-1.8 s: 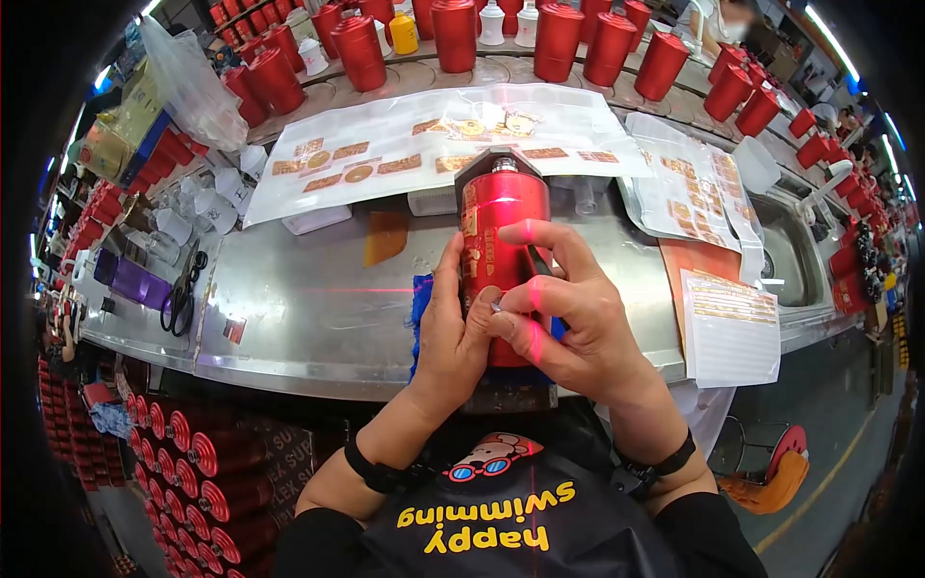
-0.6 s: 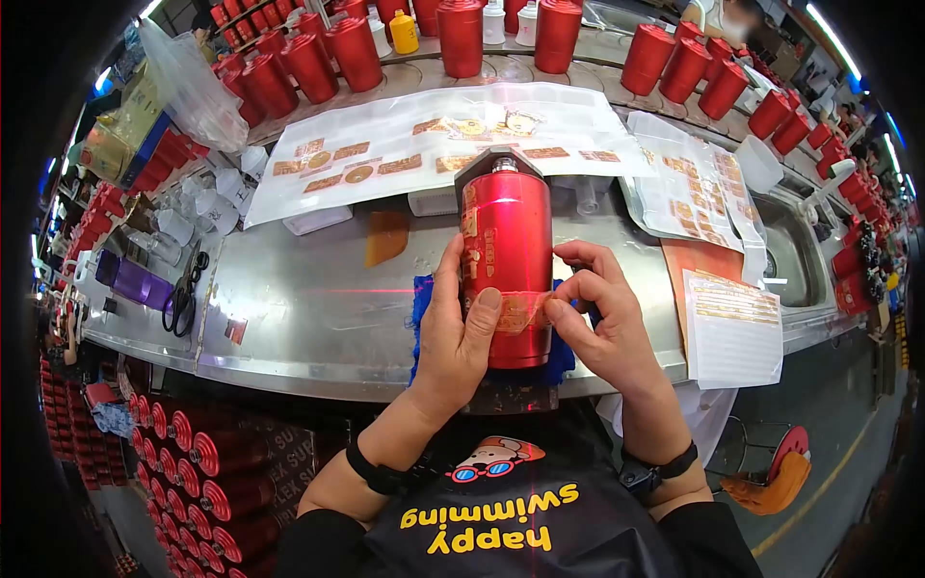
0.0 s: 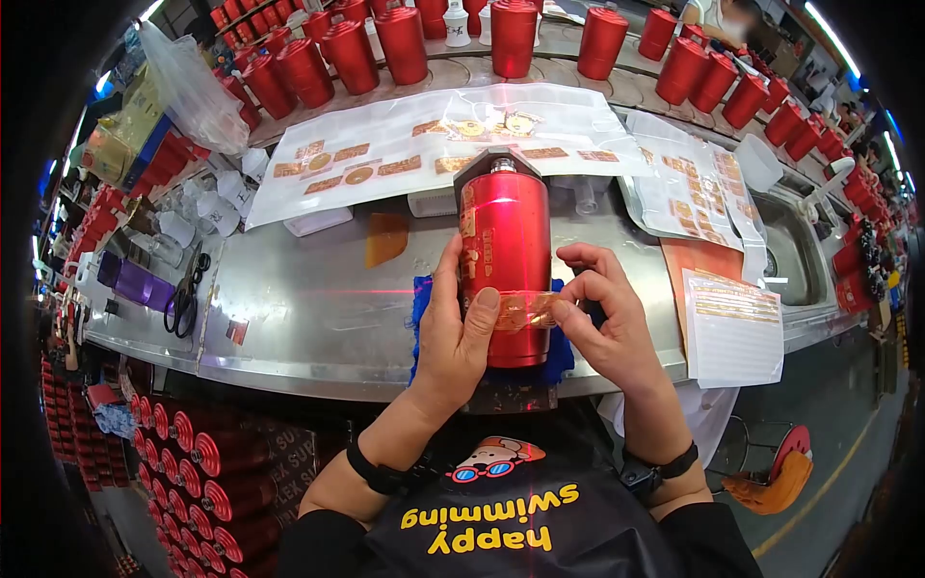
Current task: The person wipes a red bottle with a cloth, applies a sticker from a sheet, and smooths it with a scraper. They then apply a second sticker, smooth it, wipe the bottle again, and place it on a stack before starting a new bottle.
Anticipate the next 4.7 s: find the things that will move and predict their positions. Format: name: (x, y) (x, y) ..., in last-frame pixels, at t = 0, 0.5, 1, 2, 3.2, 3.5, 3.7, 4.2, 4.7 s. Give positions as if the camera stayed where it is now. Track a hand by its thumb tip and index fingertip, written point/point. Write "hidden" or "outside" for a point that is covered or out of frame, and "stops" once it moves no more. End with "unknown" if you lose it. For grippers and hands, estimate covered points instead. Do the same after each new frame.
left hand: (491, 291)/(461, 239) (490, 289)/(461, 239) (508, 300)/(460, 237) (510, 298)/(462, 237) (509, 299)/(461, 238) (509, 299)/(461, 237) (506, 301)/(460, 237) (506, 302)/(460, 237) (530, 373)/(469, 262)

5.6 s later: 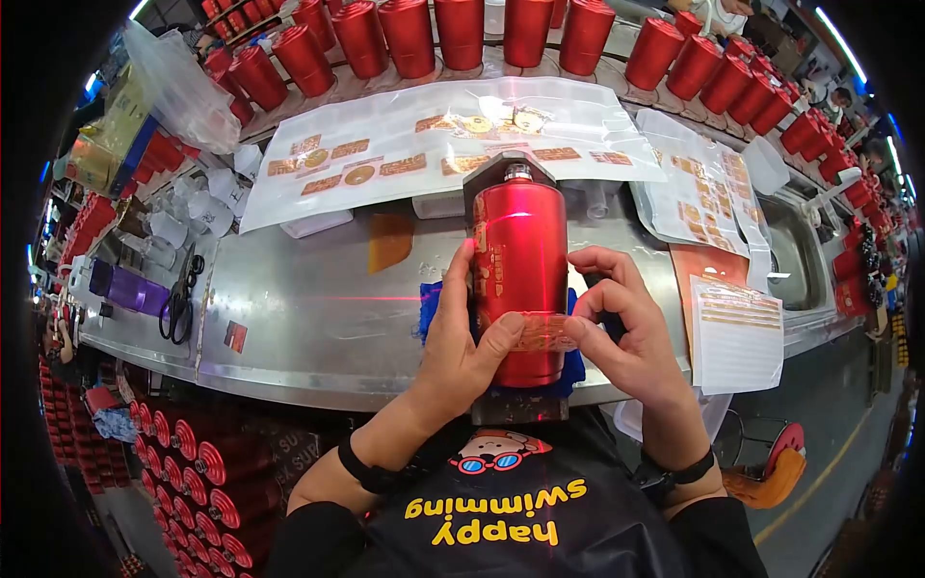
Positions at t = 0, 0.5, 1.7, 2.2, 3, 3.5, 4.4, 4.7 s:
gold rectangular sticker: (539, 332) (542, 331) (534, 331) (532, 331) (524, 331) (500, 337) (528, 331) (529, 331)
dark green scraper: (610, 324) (608, 323) (601, 326) (601, 325) (602, 328) (570, 321) (602, 326) (602, 325)
left hand: (518, 315)/(472, 245) (529, 313)/(469, 243) (508, 313)/(470, 240) (515, 321)/(470, 242) (483, 303)/(467, 244) (474, 310)/(462, 258) (504, 319)/(468, 252) (509, 320)/(470, 252)
right hand: (566, 328)/(577, 324) (566, 323)/(576, 319) (560, 328)/(572, 328) (560, 326)/(571, 328) (555, 330)/(569, 329) (514, 338)/(531, 334) (562, 324)/(575, 325) (562, 324)/(573, 325)

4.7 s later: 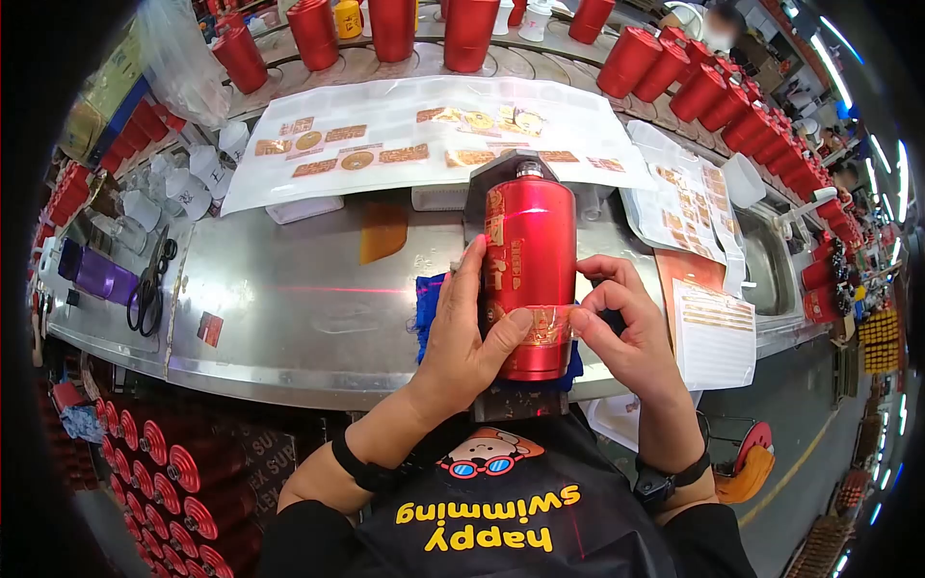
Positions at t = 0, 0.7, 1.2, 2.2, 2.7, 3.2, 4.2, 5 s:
gold rectangular sticker: (542, 325) (543, 325) (542, 325) (591, 328) (601, 327) (598, 327) (566, 327) (559, 324)
dark green scraper: (611, 321) (610, 320) (613, 324) (642, 319) (649, 319) (647, 326) (628, 321) (619, 320)
left hand: (526, 313)/(480, 245) (521, 306)/(479, 241) (527, 390)/(482, 259) (541, 368)/(502, 253) (529, 372)/(482, 258) (538, 375)/(490, 253) (534, 378)/(489, 270) (549, 324)/(485, 230)
right hand: (574, 319)/(583, 320) (571, 319)/(583, 321) (566, 329)/(580, 325) (600, 334)/(613, 331) (618, 332)/(627, 329) (617, 330)/(623, 329) (594, 330)/(600, 325) (587, 325)/(589, 323)

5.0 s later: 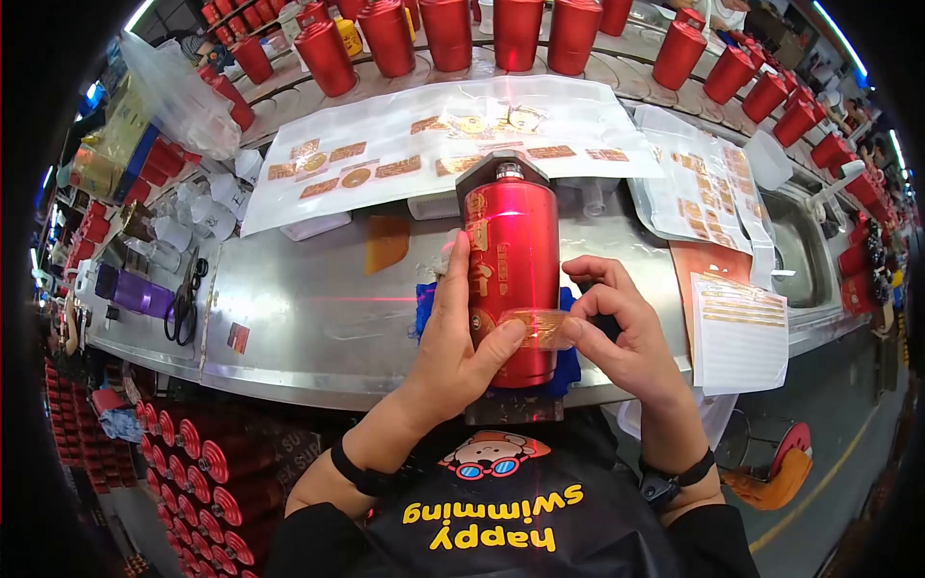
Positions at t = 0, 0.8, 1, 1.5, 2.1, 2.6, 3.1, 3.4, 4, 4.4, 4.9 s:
gold rectangular sticker: (536, 329) (537, 331) (538, 329) (540, 329) (530, 330) (550, 330) (515, 329) (530, 330) (524, 330) (530, 328) (536, 328)
dark green scraper: (604, 324) (606, 324) (605, 324) (606, 326) (595, 325) (605, 324) (568, 388) (595, 303) (567, 364) (581, 281) (589, 303)
left hand: (524, 329)/(460, 237) (523, 328)/(461, 240) (515, 321)/(461, 239) (520, 323)/(461, 241) (539, 391)/(476, 269) (522, 372)/(544, 326) (526, 378)/(485, 294) (517, 371)/(525, 319) (499, 380)/(475, 317) (498, 379)/(471, 314) (510, 381)/(453, 296)
right hand: (567, 330)/(572, 327) (569, 328)/(576, 327) (566, 327)/(574, 327) (569, 329)/(576, 330) (565, 328)/(571, 323) (613, 301)/(613, 274) (561, 374)/(558, 349) (587, 296)/(596, 283) (558, 363)/(548, 338) (556, 323)/(556, 297) (574, 283)/(582, 271)

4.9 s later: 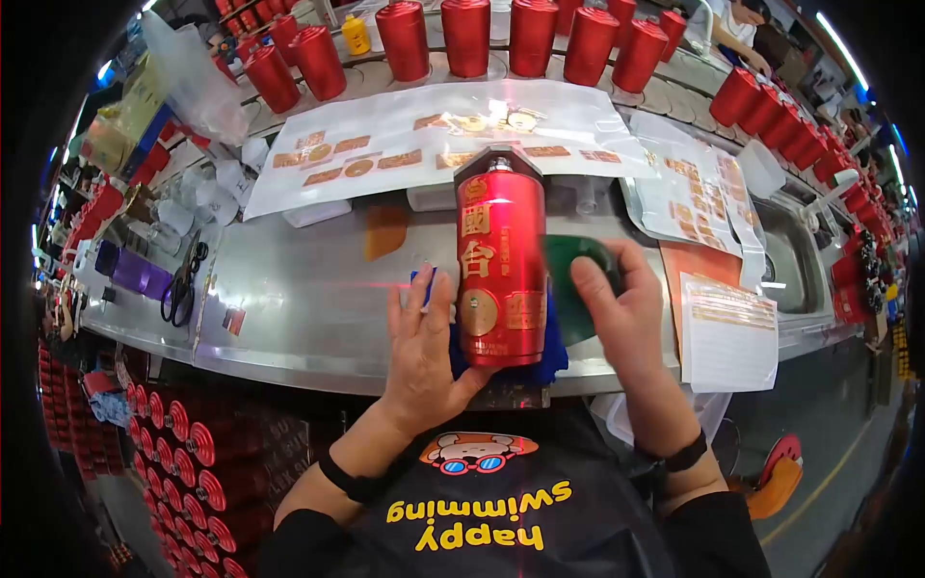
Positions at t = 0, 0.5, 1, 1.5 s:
dark green scraper: (577, 286) (562, 315) (538, 323) (576, 341)
right hand: (562, 266)/(570, 256) (561, 296)/(567, 302) (552, 336)/(556, 312) (553, 360)/(558, 331)

